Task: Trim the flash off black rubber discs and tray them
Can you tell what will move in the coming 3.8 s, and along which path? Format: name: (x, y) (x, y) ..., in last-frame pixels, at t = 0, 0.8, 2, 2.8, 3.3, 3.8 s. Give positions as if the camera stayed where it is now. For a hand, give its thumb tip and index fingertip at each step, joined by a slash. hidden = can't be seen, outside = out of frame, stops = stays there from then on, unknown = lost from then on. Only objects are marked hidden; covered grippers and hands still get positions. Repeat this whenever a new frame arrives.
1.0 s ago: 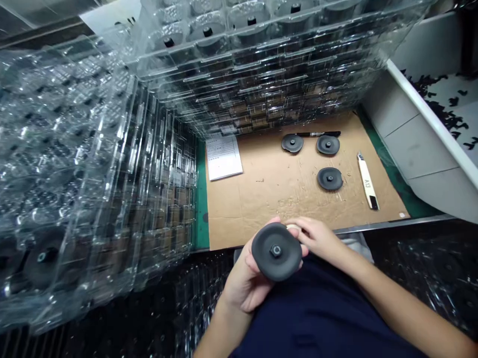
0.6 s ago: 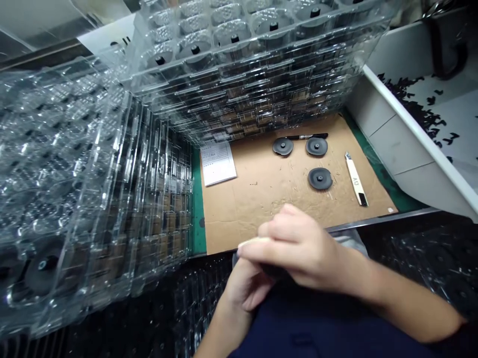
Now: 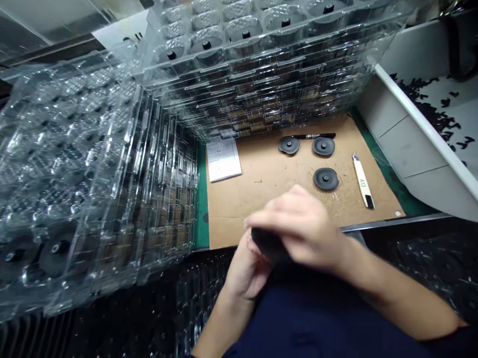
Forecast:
black rubber disc: (269, 244) (253, 224) (273, 240) (258, 233) (260, 229) (257, 232)
cream wedge-shaped sponge: hidden (251, 232) (296, 195) (288, 214) (240, 219) (286, 241)
left hand: (258, 234)/(266, 211) (259, 227)/(252, 205) (255, 242)/(272, 214) (251, 246)/(247, 209) (256, 246)/(247, 209) (247, 248)/(240, 205)
right hand: (275, 220)/(257, 221) (257, 233)/(241, 231) (303, 213)/(289, 198) (294, 215)/(286, 209) (281, 235)/(258, 230) (294, 244)/(282, 243)

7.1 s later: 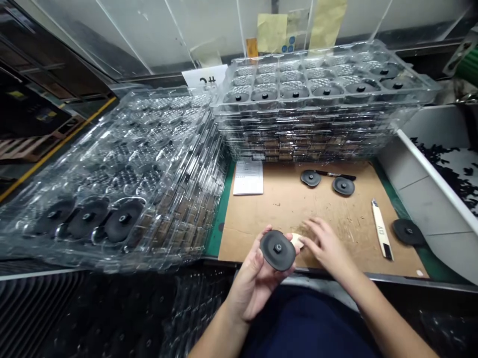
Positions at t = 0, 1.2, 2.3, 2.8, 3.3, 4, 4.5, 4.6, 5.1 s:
black rubber disc: (277, 250) (296, 233) (300, 247) (295, 255) (295, 249) (295, 244) (294, 234) (295, 236) (286, 235)
cream wedge-shaped sponge: (297, 242) hidden (322, 243) (296, 237) (319, 261) (298, 223) (333, 236) (305, 224) (320, 252)
left hand: (264, 248)/(270, 229) (290, 245)/(291, 221) (288, 257)/(300, 235) (289, 253)/(293, 234) (287, 259)/(289, 233) (282, 264)/(278, 226) (287, 263)/(280, 221) (288, 260)/(277, 220) (283, 254)/(272, 218)
right hand: (302, 239)/(299, 224) (304, 237)/(289, 227) (322, 247)/(313, 240) (305, 249)/(284, 245) (316, 261)/(306, 255) (307, 245)/(294, 233) (329, 248)/(321, 230) (316, 254)/(304, 233) (322, 253)/(313, 242)

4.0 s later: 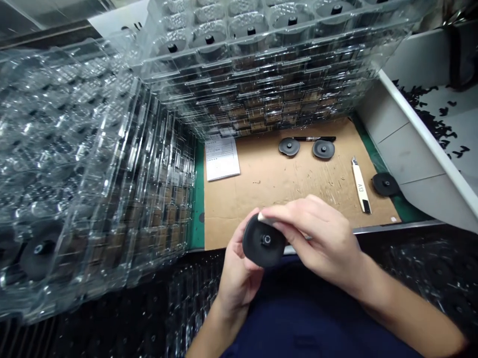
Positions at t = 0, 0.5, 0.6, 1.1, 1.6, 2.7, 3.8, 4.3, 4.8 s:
black rubber disc: (264, 241) (259, 236) (261, 235) (253, 233) (258, 233) (267, 247) (271, 247) (267, 247) (276, 255)
cream wedge-shaped sponge: (264, 217) (306, 225) (272, 218) (298, 236) (260, 243) (302, 235) (310, 234) (269, 257) (264, 253)
left hand: (255, 261)/(252, 215) (257, 264)/(249, 212) (259, 259)/(247, 211) (254, 251)/(242, 208) (271, 242)/(256, 210) (258, 268)/(263, 217) (265, 273)/(267, 218) (274, 251)/(285, 228) (270, 264)/(284, 227)
right hand: (282, 233)/(266, 223) (306, 230)/(295, 214) (293, 241)/(276, 223) (302, 232)/(293, 222) (266, 250)/(245, 243) (301, 232)/(292, 225) (315, 233)/(305, 221) (289, 255)/(271, 261) (302, 251)/(277, 253)

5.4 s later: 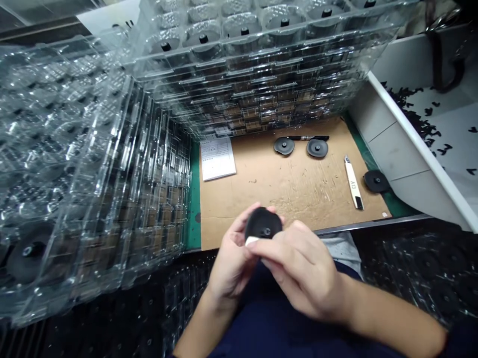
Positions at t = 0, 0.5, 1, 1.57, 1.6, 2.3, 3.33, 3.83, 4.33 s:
black rubber disc: (264, 230) (274, 235) (266, 239) (270, 231) (271, 229) (266, 227) (272, 229) (232, 222) (230, 222)
cream wedge-shaped sponge: (252, 242) (279, 212) (292, 209) (306, 206) (304, 205) (284, 217) (279, 198) stops
left hand: (266, 246)/(259, 207) (261, 257)/(267, 207) (273, 243)/(277, 224) (263, 242)/(267, 208) (264, 241)/(266, 207) (257, 241)/(260, 205) (282, 251)/(244, 207) (219, 231)/(225, 235) (218, 231)/(222, 235)
right hand: (272, 256)/(251, 244) (292, 233)/(273, 220) (270, 238)/(249, 233) (302, 214)/(294, 198) (300, 216)/(291, 198) (299, 229)/(286, 218) (299, 235)/(286, 221) (319, 99)/(322, 92) (398, 64)/(396, 38)

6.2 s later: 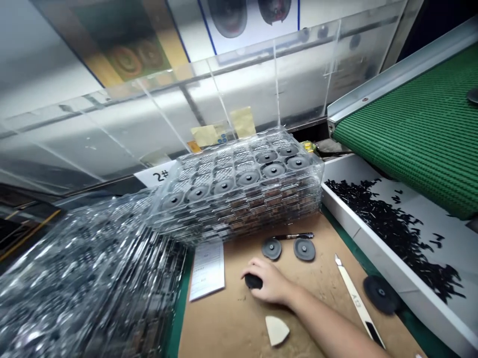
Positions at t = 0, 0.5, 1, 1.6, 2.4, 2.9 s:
black rubber disc: (254, 281) outside outside outside (225, 339) (226, 338)
cream wedge-shaped sponge: (276, 330) (276, 330) (276, 330) (278, 338) (239, 328) (236, 346)
right hand: (252, 292)/(241, 279) outside/(262, 325) outside outside/(277, 320) (243, 341)/(238, 342) (242, 344)/(237, 347)

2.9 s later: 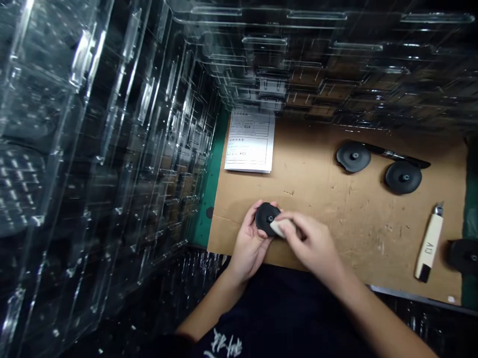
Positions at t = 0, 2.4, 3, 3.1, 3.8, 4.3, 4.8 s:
black rubber disc: (269, 219) hidden outside outside outside (346, 343) (355, 326)
cream wedge-shaped sponge: (279, 229) outside (338, 262) (339, 265) (386, 326) outside outside
right hand: (284, 227)/(275, 226) outside (333, 267)/(328, 248) (335, 266)/(328, 251) (391, 328)/(372, 290) outside/(407, 331) outside

